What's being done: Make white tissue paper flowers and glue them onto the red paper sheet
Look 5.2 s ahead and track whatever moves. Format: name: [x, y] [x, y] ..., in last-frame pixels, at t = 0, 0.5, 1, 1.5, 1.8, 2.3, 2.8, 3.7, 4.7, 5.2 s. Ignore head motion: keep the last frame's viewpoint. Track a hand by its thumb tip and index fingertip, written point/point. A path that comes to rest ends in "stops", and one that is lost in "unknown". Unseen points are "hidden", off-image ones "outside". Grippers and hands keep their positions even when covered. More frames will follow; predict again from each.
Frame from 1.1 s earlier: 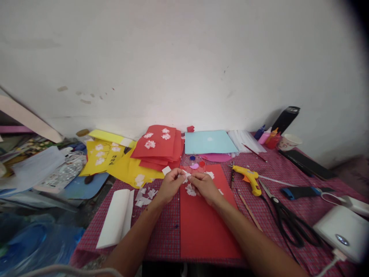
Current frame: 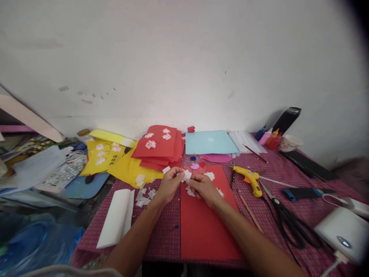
small stack of white tissue squares: [187, 175] [188, 176] [187, 176] [187, 176] [189, 174] [188, 175] [190, 177] [189, 177] [181, 175] [173, 168]
left hand: [184, 173]/[184, 174] [185, 173]/[185, 174] [185, 173]/[185, 174] [185, 174]/[185, 175] [186, 174]/[186, 175] [186, 174]/[186, 176] [188, 177]/[188, 178] [184, 177]/[184, 178] [180, 174]/[180, 175] [171, 167]/[171, 168]
right hand: [187, 179]/[191, 186] [190, 180]/[189, 183] [192, 179]/[195, 183] [186, 181]/[191, 184] [190, 178]/[194, 183] [193, 176]/[196, 181] [197, 173]/[199, 177] [196, 176]/[195, 176] [197, 176]/[196, 176] [183, 188]/[178, 189]

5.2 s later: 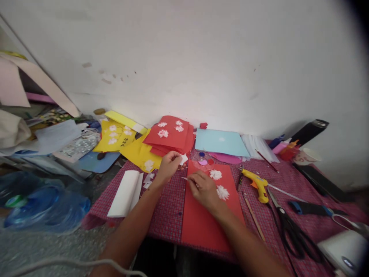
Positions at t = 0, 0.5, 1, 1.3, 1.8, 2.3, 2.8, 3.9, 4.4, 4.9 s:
small stack of white tissue squares: [184, 159] [184, 160] [194, 170] [196, 175] [196, 178] [198, 179] [197, 176] stops
left hand: [182, 158]/[182, 158] [184, 159]/[183, 160] [194, 168]/[193, 169] [196, 172]/[195, 172] [198, 173]/[197, 175] [198, 176]/[197, 176] [197, 177]/[196, 177] [169, 175]/[169, 175] [162, 180]/[169, 172] [187, 184]/[191, 181]
right hand: [191, 180]/[186, 180] [190, 182]/[185, 181] [202, 171]/[201, 169] [201, 169]/[200, 175] [198, 175]/[198, 175] [199, 173]/[196, 171] [196, 177]/[194, 171] [198, 176]/[201, 178] stops

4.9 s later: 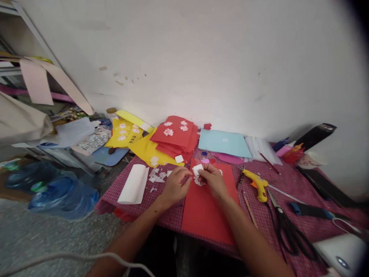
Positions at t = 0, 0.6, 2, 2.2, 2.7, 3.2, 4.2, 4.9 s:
small stack of white tissue squares: [198, 169] [194, 173] [191, 173] stops
right hand: [199, 170]/[200, 172] [195, 174]/[196, 175] [191, 180]/[190, 172] [191, 177]/[191, 173] [193, 176]/[193, 178] [193, 176]/[193, 178] [191, 179]/[191, 179] [190, 180]/[193, 181]

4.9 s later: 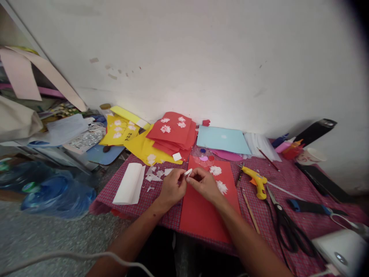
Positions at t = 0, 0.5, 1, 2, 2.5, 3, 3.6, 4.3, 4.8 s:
small stack of white tissue squares: [188, 172] [189, 173] [189, 173] [190, 174] [187, 172] [173, 162] [159, 159] [179, 168] [168, 161]
thin white tissue square: hidden hidden hidden hidden [191, 175] [191, 173] [172, 174] stops
left hand: [184, 178]/[187, 175] [184, 177]/[187, 174] [184, 178]/[188, 175] [185, 178]/[188, 175] [186, 174]/[185, 170] [174, 166]/[171, 162] [161, 163]/[156, 158] [176, 172]/[178, 167] [168, 164]/[166, 162]
right hand: [188, 179]/[191, 180] [192, 175]/[193, 181] [191, 176]/[193, 182] [191, 175]/[194, 182] [193, 177]/[196, 181] [196, 175]/[198, 180] [180, 175]/[181, 179] [179, 173]/[180, 169] [181, 172]/[181, 176]

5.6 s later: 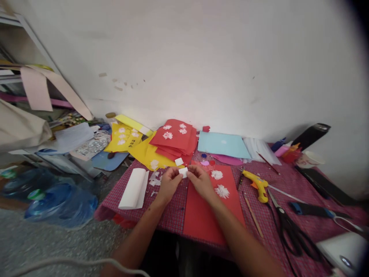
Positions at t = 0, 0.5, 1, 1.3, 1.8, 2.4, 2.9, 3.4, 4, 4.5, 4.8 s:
right hand: [189, 173]/[187, 170] [190, 172]/[191, 173] [187, 176]/[187, 174] [186, 176]/[187, 176] [188, 176]/[188, 179] [188, 177]/[187, 179] stops

